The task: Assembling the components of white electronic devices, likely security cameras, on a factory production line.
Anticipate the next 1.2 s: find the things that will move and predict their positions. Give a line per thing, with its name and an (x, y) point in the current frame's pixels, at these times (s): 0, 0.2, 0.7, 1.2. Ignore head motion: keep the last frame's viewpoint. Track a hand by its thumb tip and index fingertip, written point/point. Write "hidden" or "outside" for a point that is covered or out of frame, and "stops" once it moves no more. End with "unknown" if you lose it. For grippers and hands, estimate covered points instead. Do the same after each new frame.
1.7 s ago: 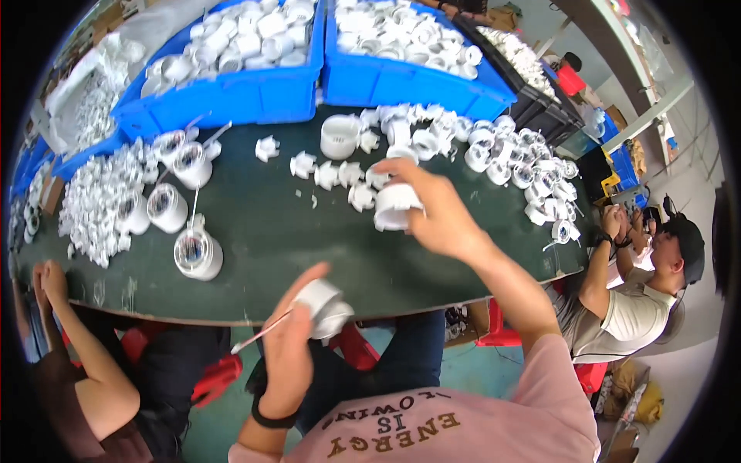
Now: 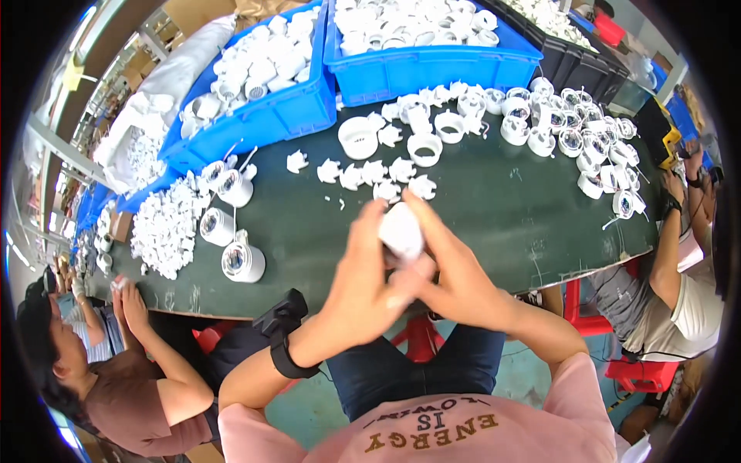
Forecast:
white camera module with cable: (403, 245) (461, 215) (449, 230) (413, 296)
white threaded housing ring: (401, 227) (456, 196) (432, 229) (400, 298)
white cup-shaped housing base: (358, 138) (358, 138) (404, 225) (376, 294)
left hand: (423, 263)/(382, 204) (384, 167)/(347, 122) (407, 243)/(402, 195) (376, 279)/(392, 265)
right hand: (397, 266)/(402, 195) (449, 203)/(447, 169) (438, 268)/(443, 199) (408, 332)/(414, 268)

